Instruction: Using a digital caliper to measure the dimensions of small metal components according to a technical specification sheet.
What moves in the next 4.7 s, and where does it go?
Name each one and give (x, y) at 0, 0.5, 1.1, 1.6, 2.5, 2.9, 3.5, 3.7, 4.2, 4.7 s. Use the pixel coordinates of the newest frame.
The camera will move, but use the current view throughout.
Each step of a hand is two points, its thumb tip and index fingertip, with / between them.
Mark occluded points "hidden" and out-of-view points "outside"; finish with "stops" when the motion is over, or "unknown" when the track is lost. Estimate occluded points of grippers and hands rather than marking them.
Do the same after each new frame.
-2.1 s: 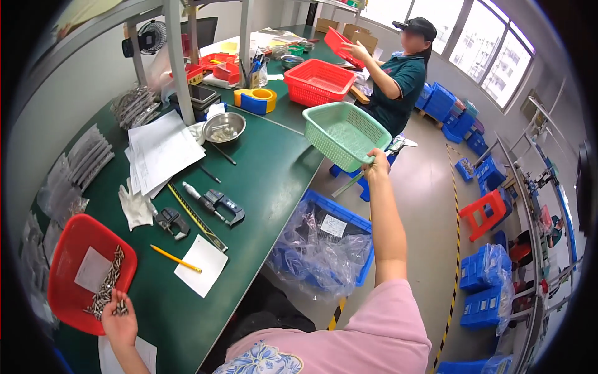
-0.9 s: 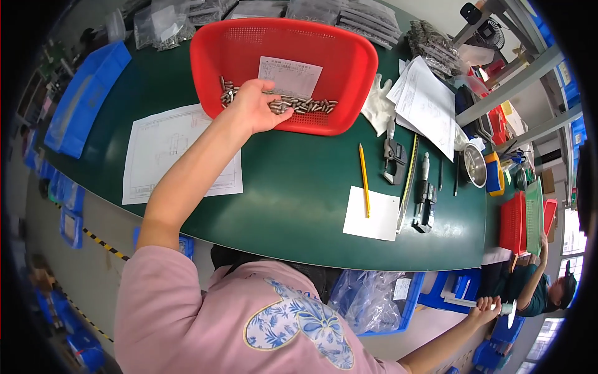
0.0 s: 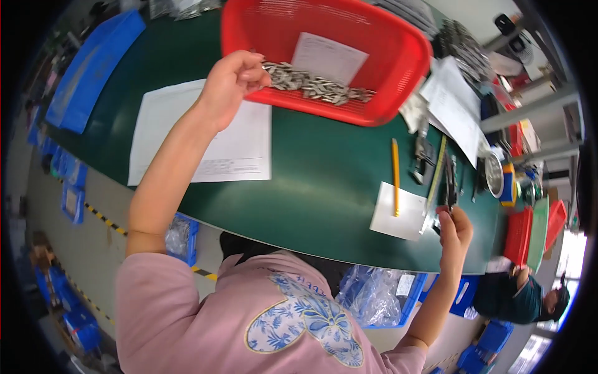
digital caliper: (450, 190) (346, 172) (327, 183) (309, 186) (361, 102) (370, 113) (408, 132) (397, 129) (394, 149) (347, 167)
left hand: (251, 58)/(247, 74) (169, 160)/(157, 139) (225, 118)/(230, 105) (259, 85)/(262, 83) (340, 255)/(362, 249) (342, 269)/(371, 267) (343, 206)/(340, 201) (311, 151)/(311, 145) (296, 132)/(294, 126) (287, 128)/(287, 125)
right hand: (442, 214)/(440, 212) (362, 198)/(375, 186) (336, 199)/(359, 187) (326, 202)/(349, 189) (378, 132)/(391, 136) (393, 139)/(401, 146) (404, 161)/(419, 154) (392, 154)/(414, 149) (387, 172)/(404, 163) (340, 186)/(376, 171)

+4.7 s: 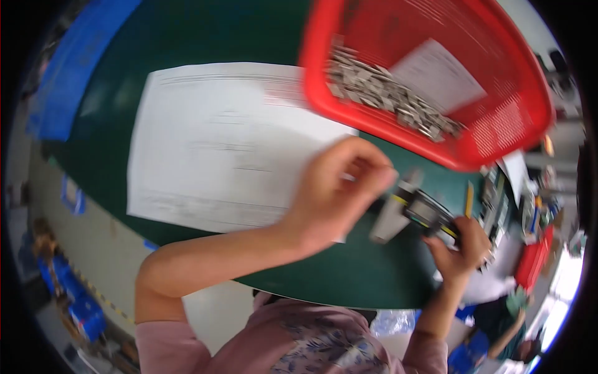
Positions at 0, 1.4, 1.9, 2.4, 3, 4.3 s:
digital caliper: (427, 213) (402, 232) (399, 242) (395, 238) (425, 219) (404, 231)
small metal pin: hidden (379, 198) (380, 214) (377, 209) hidden hidden
left hand: (389, 176)/(384, 166) (372, 200)/(374, 187) (370, 219)/(377, 206) (367, 214)/(374, 202) (352, 108)/(366, 105) (375, 196)/(376, 182)
right hand: (418, 237)/(455, 224) (418, 248)/(439, 232) (416, 254)/(440, 241) (415, 253)/(440, 240) (430, 244)/(452, 226) (419, 249)/(440, 234)

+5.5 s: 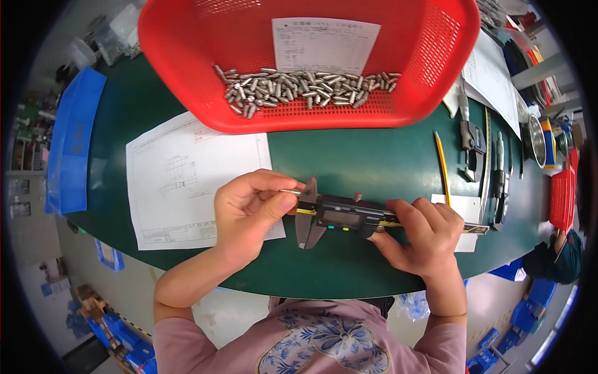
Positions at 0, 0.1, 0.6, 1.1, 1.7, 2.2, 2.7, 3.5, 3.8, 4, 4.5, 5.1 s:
digital caliper: (348, 216) (349, 213) (351, 202) (364, 197) (361, 210) (358, 219) (352, 223) (359, 199) (348, 206) (348, 208) (372, 196) (359, 203)
small metal pin: hidden hidden hidden (289, 137) (294, 184) (300, 199) (303, 202) hidden hidden hidden hidden hidden
left hand: (287, 199)/(288, 184) (285, 197)/(289, 180) (265, 89)/(269, 78) (288, 135)/(290, 137) (290, 192)/(294, 176) (294, 205)/(296, 192) (295, 210)/(297, 199) (257, 110)/(262, 101) (266, 79)/(268, 73) (266, 76)/(268, 71) (278, 104)/(274, 102) (288, 189)/(287, 171)
right hand: (375, 230)/(398, 206) (378, 228)/(399, 203) (383, 223)/(399, 199) (383, 221)/(411, 197) (383, 226)/(396, 198) (381, 231)/(397, 203) (380, 234)/(403, 214) (386, 221)/(402, 198) (382, 225)/(398, 201) (381, 226)/(396, 197) (392, 218)/(421, 197) (383, 222)/(402, 194)

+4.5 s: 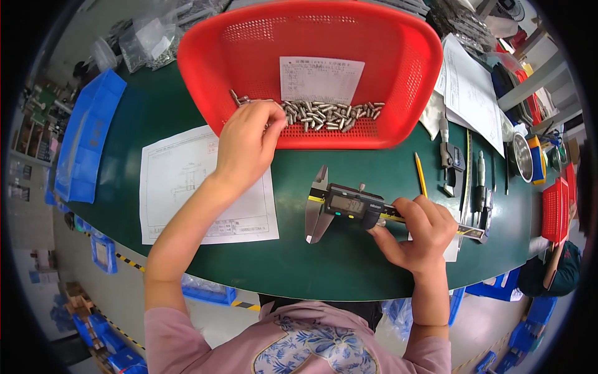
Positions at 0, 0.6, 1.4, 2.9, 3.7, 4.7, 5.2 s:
digital caliper: (353, 205) (342, 212) (340, 226) (341, 222) (338, 222) (335, 224) (333, 224)
small metal pin: hidden (283, 189) (290, 206) (285, 196) (290, 201) stops
left hand: (277, 126)/(274, 124) (281, 196)/(281, 181) (286, 213)/(285, 201) (280, 204)/(281, 187) (284, 208)/(285, 195) stops
right hand: (372, 225)/(396, 205) (364, 230)/(380, 203) (363, 236)/(376, 207) (367, 235)/(374, 203) (363, 234)/(375, 206) (363, 235)/(378, 211) (364, 234)/(381, 214)

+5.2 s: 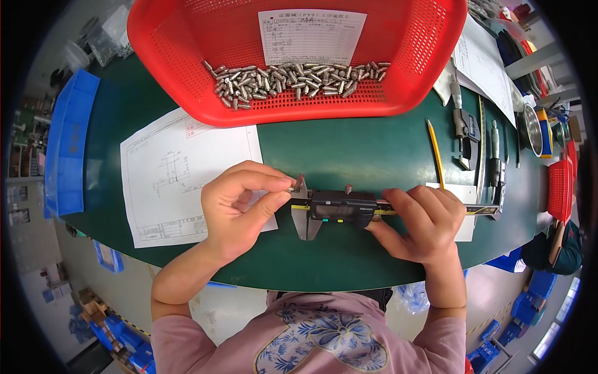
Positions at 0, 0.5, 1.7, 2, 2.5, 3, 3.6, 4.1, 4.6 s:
digital caliper: (341, 208) (347, 202) (347, 206) (345, 208) (343, 207) (348, 193) (342, 197) stops
small metal pin: (290, 189) (282, 175) (281, 184) (283, 187) (284, 187) (276, 96) hidden hidden hidden
left hand: (284, 197)/(285, 185) (279, 187)/(283, 167) (281, 195)/(281, 176) (283, 198)/(284, 180) (283, 197)/(284, 180) (264, 102)/(269, 87) (248, 69)/(246, 65) (277, 162)/(282, 150) (277, 173)/(278, 157)
right hand: (377, 218)/(396, 196) (379, 215)/(392, 186) (377, 219)/(390, 187) (376, 220)/(393, 192) (373, 219)/(395, 192) (378, 212)/(389, 182) (374, 216)/(403, 200) (370, 213)/(404, 192) (370, 213)/(392, 192)

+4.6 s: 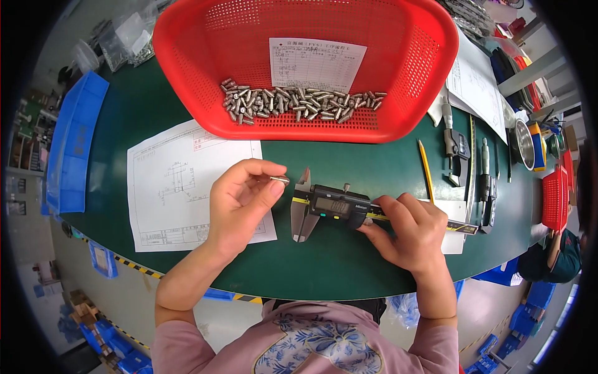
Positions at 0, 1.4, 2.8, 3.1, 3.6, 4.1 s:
digital caliper: (338, 206) (342, 214) (399, 188) (422, 154) (440, 150) (416, 174)
small metal pin: (279, 180) (284, 189) (309, 175) (322, 179) (321, 170) (319, 160)
left hand: (280, 185)/(281, 171) (285, 197)/(285, 183) (310, 181)/(312, 172) (325, 189)/(324, 178) (321, 189)/(326, 175) (314, 171)/(323, 153)
right hand: (364, 225)/(385, 205) (370, 228)/(383, 202) (401, 212)/(420, 187) (427, 178)/(440, 161) (436, 183)/(454, 157) (407, 204)/(437, 175)

